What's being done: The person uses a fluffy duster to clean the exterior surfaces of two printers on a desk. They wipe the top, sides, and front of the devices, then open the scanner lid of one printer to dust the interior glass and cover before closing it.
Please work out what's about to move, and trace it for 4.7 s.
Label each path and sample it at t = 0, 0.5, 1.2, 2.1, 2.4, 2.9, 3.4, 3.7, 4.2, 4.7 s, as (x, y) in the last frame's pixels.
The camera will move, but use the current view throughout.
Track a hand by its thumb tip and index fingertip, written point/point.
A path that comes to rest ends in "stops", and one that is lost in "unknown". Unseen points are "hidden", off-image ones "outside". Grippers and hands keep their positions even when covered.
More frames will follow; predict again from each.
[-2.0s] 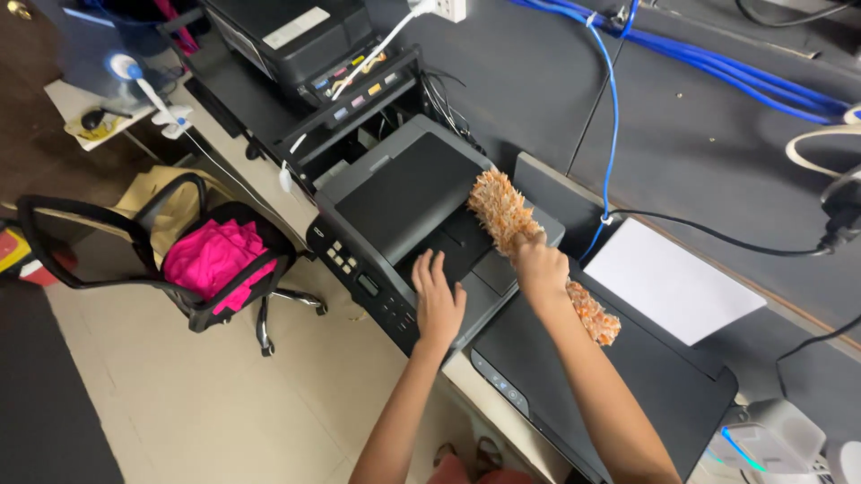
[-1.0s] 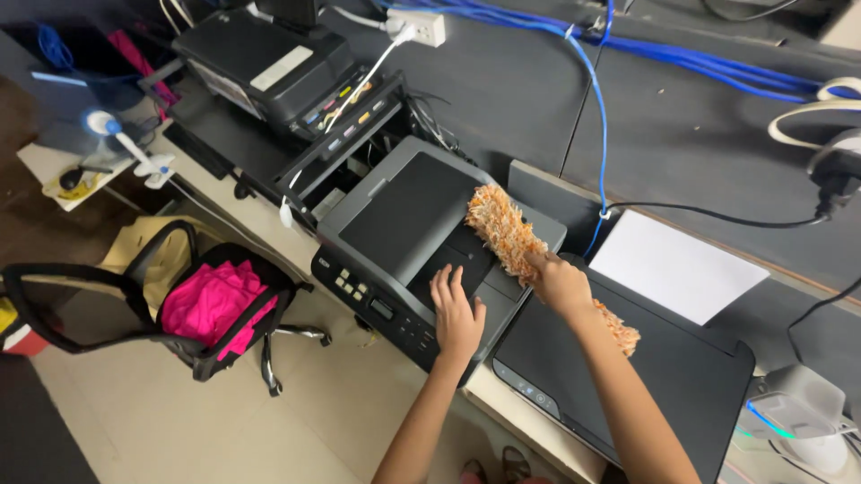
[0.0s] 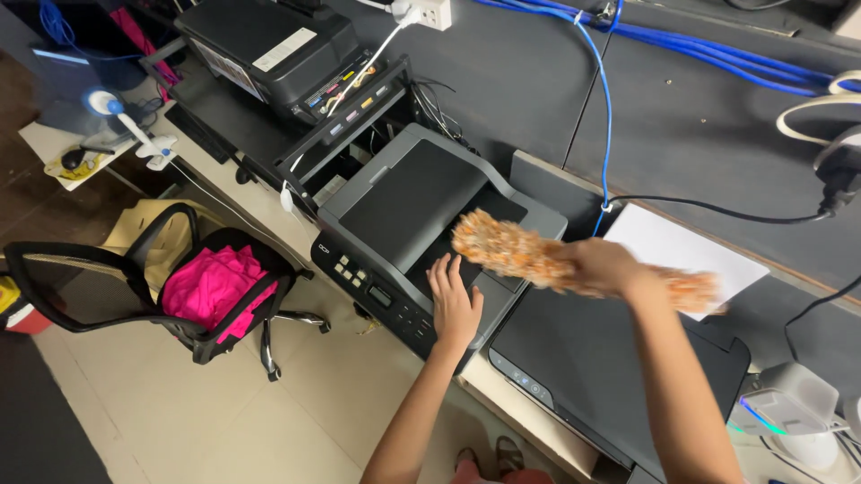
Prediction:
orange fluffy duster: (581, 266) (599, 279) (540, 269) (551, 282) (531, 277) (545, 268) (598, 284) (579, 302) (639, 314) (603, 355)
left hand: (474, 288)/(455, 257) (473, 289)/(454, 257) (473, 286)/(455, 254) (471, 288)/(453, 257) (469, 289)/(451, 258) (471, 289)/(453, 260) (471, 289)/(453, 259) (471, 288)/(453, 257) (498, 292)/(488, 268) (511, 279)/(502, 257)
right hand: (567, 284)/(548, 258) (577, 284)/(563, 262) (535, 274)/(522, 253) (545, 282)/(523, 263) (526, 275)/(510, 259) (533, 276)/(526, 249) (576, 295)/(593, 269) (575, 316)/(570, 287) (620, 326)/(629, 299) (606, 378)/(609, 347)

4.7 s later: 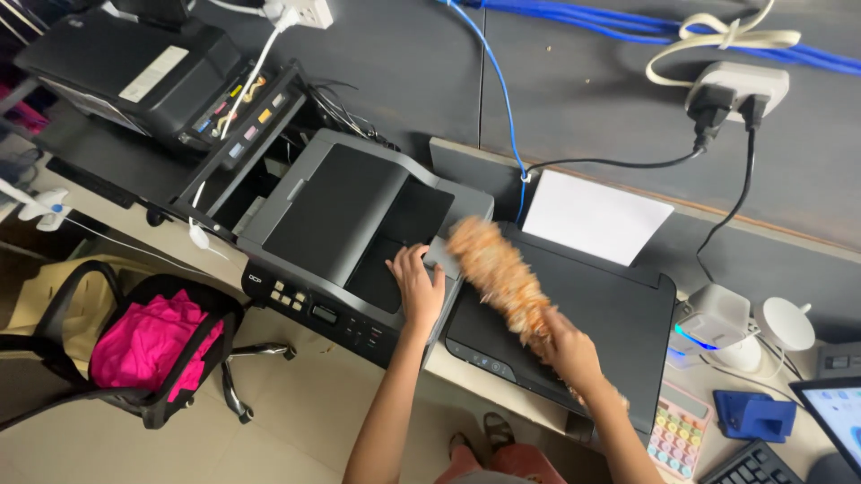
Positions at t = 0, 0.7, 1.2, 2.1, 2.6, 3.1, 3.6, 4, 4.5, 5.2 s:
orange fluffy duster: (538, 316) (540, 297) (549, 287) (539, 274) (556, 268) (557, 283) (561, 279) (531, 279) (530, 283) (542, 283)
left hand: (439, 266)/(426, 247) (445, 269)/(443, 257) (422, 269)/(405, 251) (416, 269)/(404, 253) (424, 261)/(414, 239) (445, 261)/(444, 260) (445, 263)/(448, 263) (434, 261)/(428, 254) (426, 262)/(422, 262) (434, 267)/(434, 263)
right hand: (544, 337)/(542, 308) (550, 323)/(538, 293) (551, 302)/(532, 274) (516, 272)/(494, 267) (540, 266)/(521, 251) (539, 281)/(521, 268) (540, 274)/(521, 261) (514, 277)/(500, 263) (514, 285)/(499, 264) (529, 283)/(509, 267)

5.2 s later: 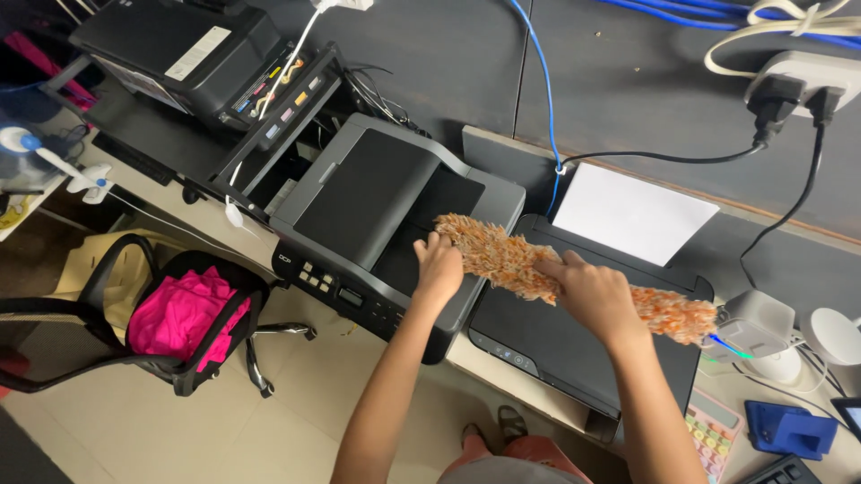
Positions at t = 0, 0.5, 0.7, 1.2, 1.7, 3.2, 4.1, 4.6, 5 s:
orange fluffy duster: (572, 280) (585, 245) (583, 263) (574, 270) (580, 260) (569, 258) (561, 281) (536, 251) (548, 237)
left hand: (458, 259)/(459, 255) (433, 251)/(443, 232) (431, 252)/(437, 233) (428, 252)/(422, 225) (440, 257)/(426, 227) (437, 256)/(421, 228) (455, 258)/(442, 233) (466, 279)/(462, 258) (449, 313)/(443, 293)
right hand: (558, 279)/(538, 262) (577, 254)/(569, 230) (581, 275)/(565, 248) (575, 279)/(554, 262) (576, 284)/(567, 253) (567, 280)/(561, 253) (542, 279)/(544, 259) (517, 237)/(528, 216) (513, 256)/(523, 255)

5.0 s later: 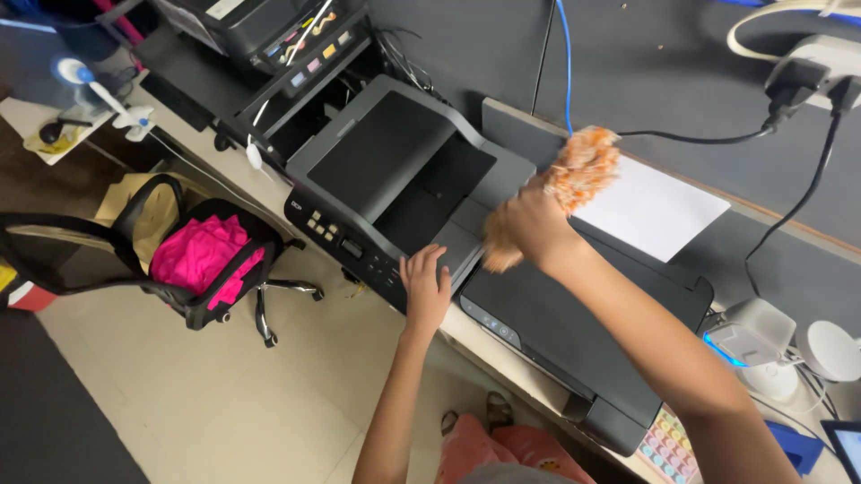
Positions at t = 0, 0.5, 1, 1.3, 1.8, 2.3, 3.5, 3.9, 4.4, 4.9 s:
orange fluffy duster: (552, 202) (608, 268) (569, 292) (565, 325) (505, 282) (485, 299) (520, 211) (546, 195) (530, 194) (533, 199)
left hand: (446, 269)/(443, 248) (439, 297)/(441, 279) (437, 314)/(444, 298) (434, 315)/(439, 300) (423, 314)/(428, 296) (416, 320)/(418, 300) (410, 274)/(386, 243) (418, 238)/(401, 211) (442, 211)/(429, 186) (441, 218)/(427, 196)
right hand: (514, 217)/(525, 217) (583, 263)/(568, 254) (554, 303)/(558, 273) (552, 334)/(553, 299) (478, 298)/(484, 300) (463, 306)/(444, 301) (515, 240)/(517, 231) (557, 217)/(528, 188) (521, 196)/(512, 174) (530, 201)/(523, 188)

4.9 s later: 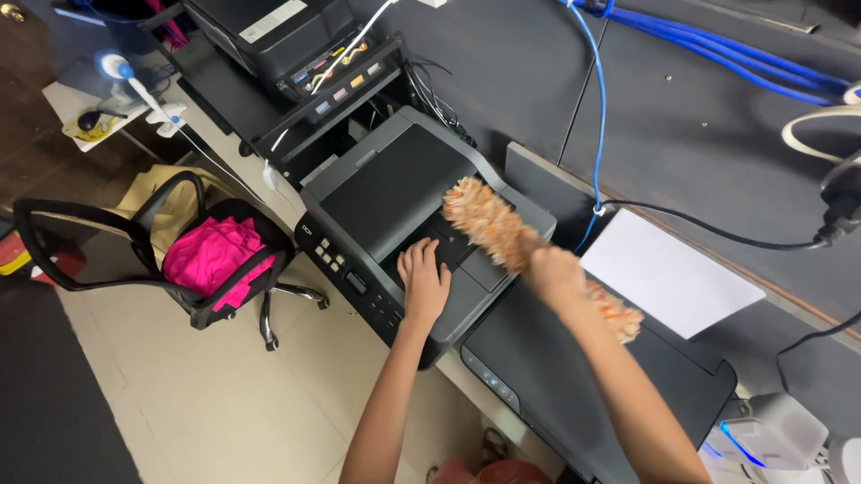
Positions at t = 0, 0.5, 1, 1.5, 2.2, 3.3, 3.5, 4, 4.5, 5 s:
orange fluffy duster: (541, 261) (583, 296) (554, 257) (554, 255) (558, 257) (524, 266) (516, 270) (567, 260) (537, 259) (538, 266)
left hand: (443, 265)/(433, 241) (445, 271)/(427, 237) (476, 259)/(472, 227) (491, 224)/(474, 202) (496, 226)/(472, 192) (421, 255)/(417, 243) (422, 255)/(419, 242) (443, 255)/(437, 232) (460, 238)/(440, 221) (472, 247)/(442, 226)
right hand: (537, 262)/(532, 247) (569, 310)/(550, 279) (544, 265)/(534, 242) (536, 263)/(534, 240) (543, 269)/(543, 238) (516, 273)/(501, 253) (505, 277)/(494, 254) (558, 273)/(543, 251) (530, 270)/(515, 243) (537, 279)/(522, 251)

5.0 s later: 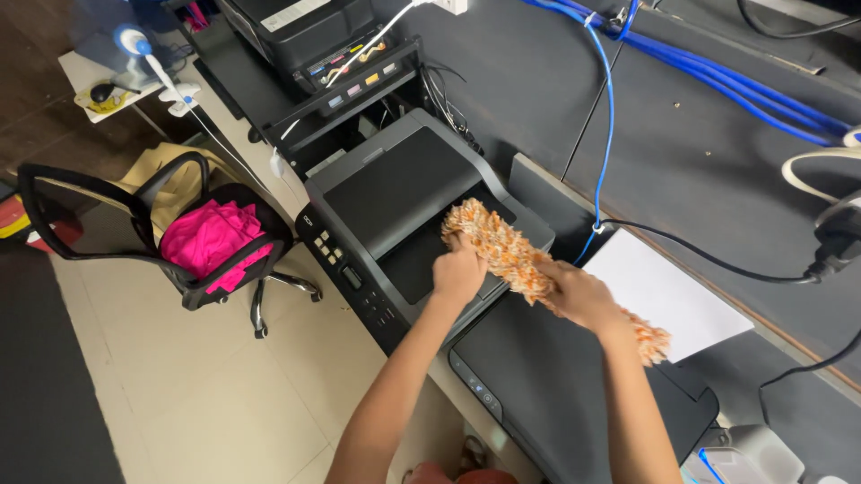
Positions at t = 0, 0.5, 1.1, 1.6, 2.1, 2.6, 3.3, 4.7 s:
orange fluffy duster: (552, 280) (538, 283) (529, 298) (526, 300) (548, 306) (533, 302) (564, 318) (506, 321)
left hand: (485, 255)/(457, 231) (471, 248)/(449, 225) (462, 263)/(435, 233) (459, 261)/(441, 244) (476, 274)/(451, 242) (464, 262)/(440, 239) (476, 278)/(462, 254) (416, 271)/(384, 240)
right hand: (550, 293)/(536, 263) (527, 297)/(522, 264) (520, 315)/(513, 279) (517, 310)/(513, 277) (545, 316)/(540, 284) (521, 312)/(516, 282) (551, 325)/(548, 292) (499, 337)/(515, 325)

